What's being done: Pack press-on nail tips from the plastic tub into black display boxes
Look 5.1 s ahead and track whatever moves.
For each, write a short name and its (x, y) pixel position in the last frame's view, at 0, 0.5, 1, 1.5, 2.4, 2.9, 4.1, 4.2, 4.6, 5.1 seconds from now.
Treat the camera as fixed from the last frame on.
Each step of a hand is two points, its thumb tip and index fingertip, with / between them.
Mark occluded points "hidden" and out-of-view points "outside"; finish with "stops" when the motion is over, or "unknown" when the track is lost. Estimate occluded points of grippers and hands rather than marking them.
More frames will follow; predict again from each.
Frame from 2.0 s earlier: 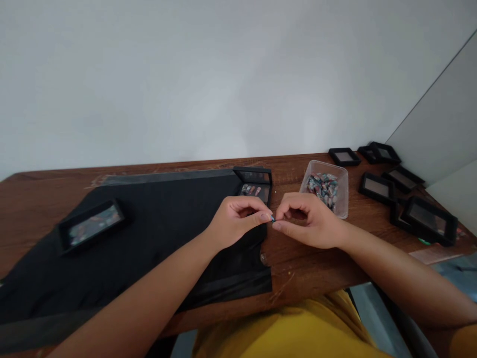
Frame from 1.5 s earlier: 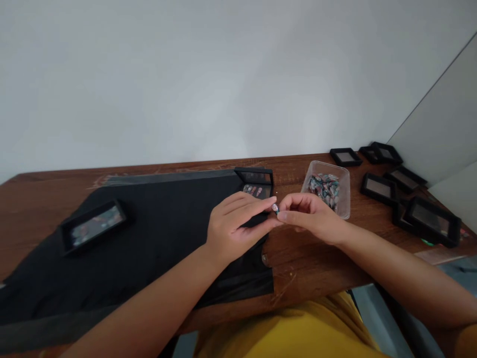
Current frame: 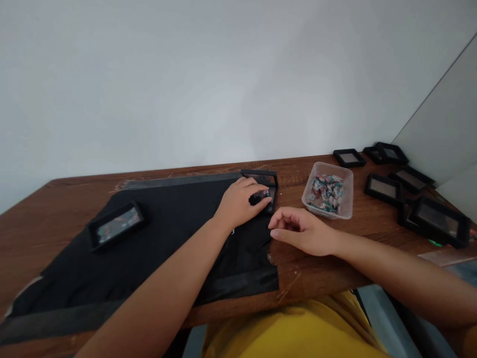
teal and pink press-on nail tip: (266, 195) (274, 197) (276, 211) (278, 214) (281, 214) (280, 215) (280, 216) (280, 216) (281, 217) (277, 211)
left hand: (269, 196)/(268, 190) (273, 200)/(273, 192) (276, 210)/(276, 202) (277, 213)/(282, 205) (281, 218)/(287, 206) (282, 220)/(286, 207) (281, 222)/(290, 208) (281, 223)/(291, 208) (281, 223)/(294, 207) (275, 215)/(283, 202)
right hand: (267, 235)/(273, 231) (271, 231)/(277, 234) (277, 208)/(286, 220) (277, 214)/(284, 224) (279, 217)/(282, 223) (279, 219)/(283, 223) (279, 219)/(290, 230) (280, 220)/(290, 231) (280, 219)/(291, 231) (282, 214)/(287, 228)

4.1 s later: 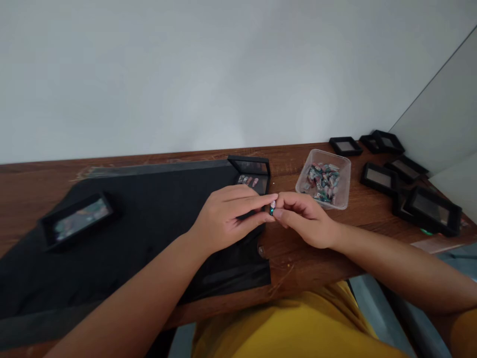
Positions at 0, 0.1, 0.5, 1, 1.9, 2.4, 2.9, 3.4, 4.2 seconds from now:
teal and pink press-on nail tip: (272, 208) (272, 208) (273, 209) (269, 202) (259, 185) (255, 187) hidden hidden hidden
left hand: (273, 215)/(284, 199) (274, 215)/(285, 199) (273, 215)/(288, 199) (267, 207)/(275, 193) (261, 186)/(262, 180) (261, 188)/(259, 183) (259, 188)/(259, 186) (258, 179)/(257, 185) (259, 189)/(256, 191)
right hand: (271, 212)/(283, 224) (272, 212)/(283, 224) (273, 211)/(285, 225) (274, 206)/(280, 221) (267, 228)/(273, 236) (272, 229)/(277, 237) (268, 238)/(274, 245) (267, 239)/(270, 245) (268, 257)/(270, 259)

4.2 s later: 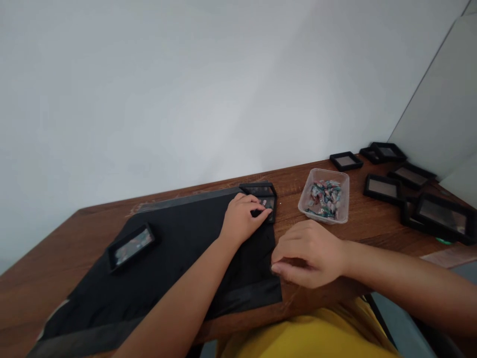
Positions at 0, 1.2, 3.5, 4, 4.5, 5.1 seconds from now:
left hand: (269, 208)/(266, 211) (269, 207)/(266, 213) (242, 196)/(246, 203) (225, 193)/(228, 199) (229, 192)/(232, 195) (240, 196)/(240, 198)

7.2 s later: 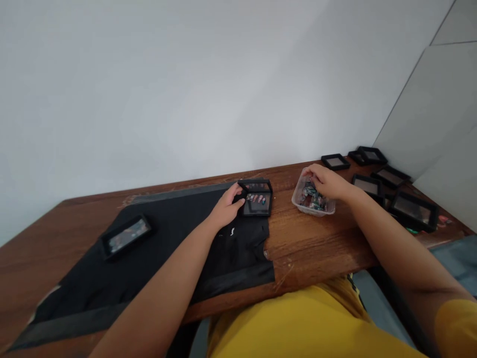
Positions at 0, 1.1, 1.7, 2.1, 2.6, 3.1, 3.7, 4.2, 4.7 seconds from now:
dark teal press-on nail tip: hidden hidden (293, 202) (282, 209) (268, 217) (251, 208) (250, 209) (252, 212) (251, 207)
left hand: (244, 197)/(246, 183) (249, 198)/(238, 173) (271, 219)/(265, 205) (282, 234)/(287, 225) (273, 215)/(273, 207) (256, 212)/(259, 202) (255, 210)/(257, 199) (255, 216)/(261, 204) (254, 210)/(257, 200)
right hand: (313, 180)/(303, 177) (308, 183)/(302, 185) (288, 196)/(285, 184) (271, 227)/(271, 214) (270, 215)/(271, 203) (297, 174)/(301, 161) (305, 189)/(303, 175) (311, 194)/(300, 173) (305, 198)/(298, 175)

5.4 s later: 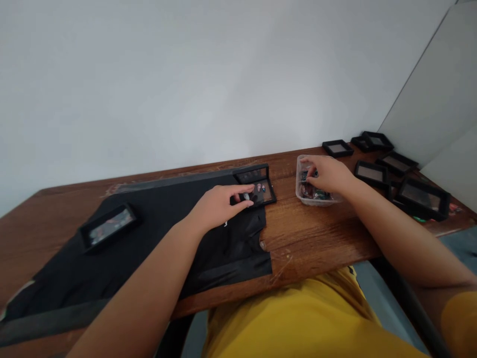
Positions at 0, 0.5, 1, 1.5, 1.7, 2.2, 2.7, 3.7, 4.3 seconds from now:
dark teal press-on nail tip: (247, 197) (248, 199) (257, 201) (266, 207) (267, 206) (267, 208) (261, 199) (263, 200) (250, 201)
left hand: (250, 200)/(253, 188) (251, 203)/(254, 190) (260, 202)/(259, 199) (270, 206)/(263, 207) (270, 206)/(267, 207) (266, 209)/(264, 209) (258, 199)/(251, 199) (261, 198)/(264, 201) (251, 191)/(255, 194)
right hand: (310, 178)/(300, 161) (307, 162)/(303, 148) (277, 205)/(277, 190) (270, 213)/(270, 194) (271, 213)/(269, 193) (272, 212)/(267, 189) (273, 206)/(267, 180) (275, 202)/(268, 181) (275, 200)/(270, 179)

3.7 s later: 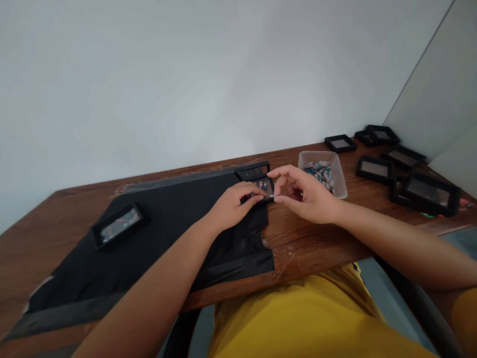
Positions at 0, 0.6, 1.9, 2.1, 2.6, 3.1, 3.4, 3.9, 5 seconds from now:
dark teal press-on nail tip: (265, 198) (252, 198) (252, 198) (252, 198) (252, 198) (252, 198) hidden hidden hidden
pale pink press-on nail tip: (272, 197) (273, 193) (272, 198) (272, 199) (272, 199) (273, 196) (267, 203) (266, 199) (251, 189)
left hand: (263, 195)/(266, 198) (252, 189)/(257, 191) (249, 188)/(256, 184) (253, 188)/(261, 185) (256, 191)/(264, 192) (268, 200)/(260, 182) (276, 204)/(266, 196) (270, 200)/(266, 197) (255, 187)/(254, 189)
right hand: (276, 199)/(268, 178) (276, 198)/(270, 177) (275, 203)/(269, 187) (275, 204)/(269, 189) (276, 203)/(268, 192) (273, 203)/(274, 188) (267, 211)/(273, 192) (263, 205)/(268, 194) (248, 267)/(254, 268)

